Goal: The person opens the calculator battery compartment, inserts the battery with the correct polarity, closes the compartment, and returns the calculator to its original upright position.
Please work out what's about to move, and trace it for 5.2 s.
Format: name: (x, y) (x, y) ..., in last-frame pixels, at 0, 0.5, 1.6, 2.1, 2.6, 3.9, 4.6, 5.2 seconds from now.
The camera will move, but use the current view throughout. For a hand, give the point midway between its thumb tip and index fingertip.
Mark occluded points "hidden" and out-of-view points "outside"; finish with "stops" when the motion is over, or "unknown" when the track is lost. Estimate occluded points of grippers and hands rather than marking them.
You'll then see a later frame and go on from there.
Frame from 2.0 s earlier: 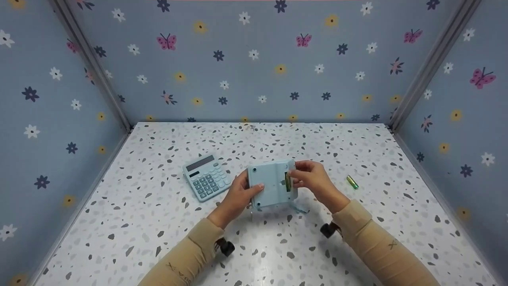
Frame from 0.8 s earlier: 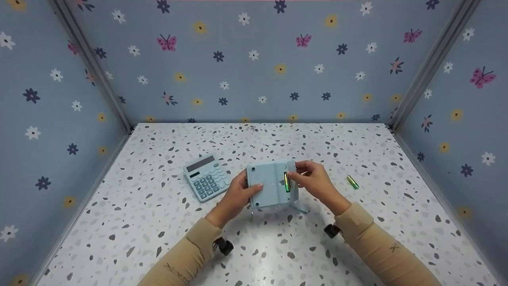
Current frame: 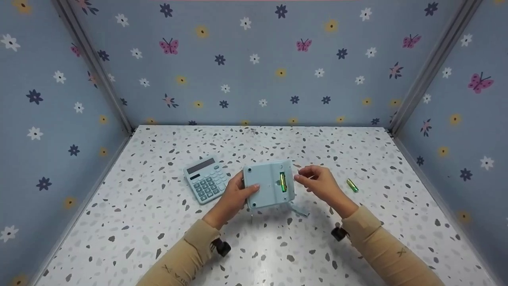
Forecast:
light blue battery cover: (299, 211) (299, 211) (299, 211) (297, 210) (296, 210) (300, 197) (299, 186) (295, 183)
right hand: (291, 172) (293, 177) (290, 197) (289, 206) (289, 209) (290, 197) (290, 180) (285, 179)

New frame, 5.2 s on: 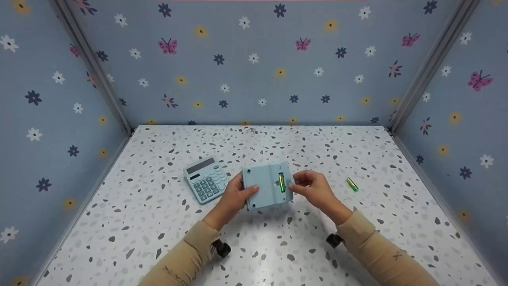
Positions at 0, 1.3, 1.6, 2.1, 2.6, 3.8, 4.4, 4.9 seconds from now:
light blue battery cover: (294, 183) (286, 182) stops

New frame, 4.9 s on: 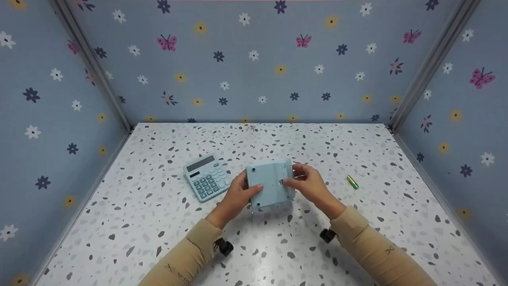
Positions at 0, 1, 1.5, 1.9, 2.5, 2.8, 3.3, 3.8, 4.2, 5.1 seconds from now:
light blue calculator: (271, 184) (271, 185) (273, 185) (278, 187) (280, 190) (282, 190) (283, 190) (283, 188) (284, 187) (286, 176)
left hand: (257, 172) (258, 174) (262, 180) (269, 186) (273, 195) (274, 197) (272, 197) (265, 190) (264, 188) (267, 180)
right hand: (282, 170) (282, 170) (286, 167) (287, 167) (288, 171) (290, 172) (292, 171) (296, 168) (297, 166) (301, 157)

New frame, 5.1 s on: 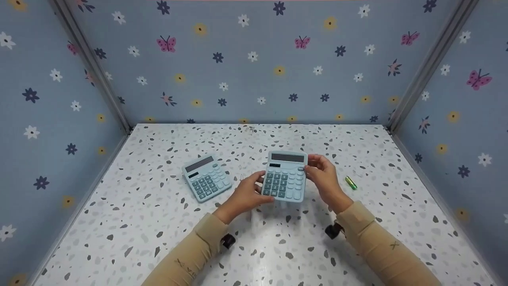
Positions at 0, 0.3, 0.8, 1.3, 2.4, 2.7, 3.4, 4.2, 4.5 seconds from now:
light blue calculator: (285, 176) (286, 170) (290, 162) (292, 157) (291, 157) (291, 159) (291, 163) stops
left hand: (265, 181) (267, 175) (270, 167) (273, 162) (274, 161) (276, 164) (277, 170) (277, 172) (271, 165)
right hand: (299, 158) (301, 154) (305, 149) (306, 145) (301, 148) (302, 149) (301, 155) (301, 157) (301, 153)

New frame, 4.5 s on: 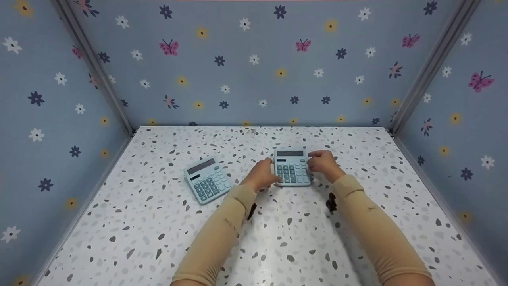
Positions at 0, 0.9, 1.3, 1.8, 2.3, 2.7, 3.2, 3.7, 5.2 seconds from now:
left hand: (272, 167) (261, 170) (255, 172) (248, 173) (238, 172) (225, 171) (211, 171) (198, 170) (179, 166)
right hand: (302, 155) (295, 153) (294, 157) (287, 161) (276, 162) (265, 164) (254, 166) (242, 169) (224, 177)

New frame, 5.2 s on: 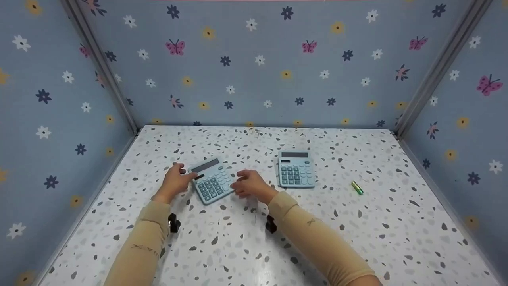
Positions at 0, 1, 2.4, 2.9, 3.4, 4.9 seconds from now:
light blue calculator: (212, 181) (211, 181) (224, 174) (234, 172) (242, 171) (272, 199)
left hand: (184, 165) (184, 166) (197, 158) (208, 157) (218, 159) (256, 175)
right hand: (228, 177) (225, 177) (239, 172) (249, 171) (258, 172) (275, 178)

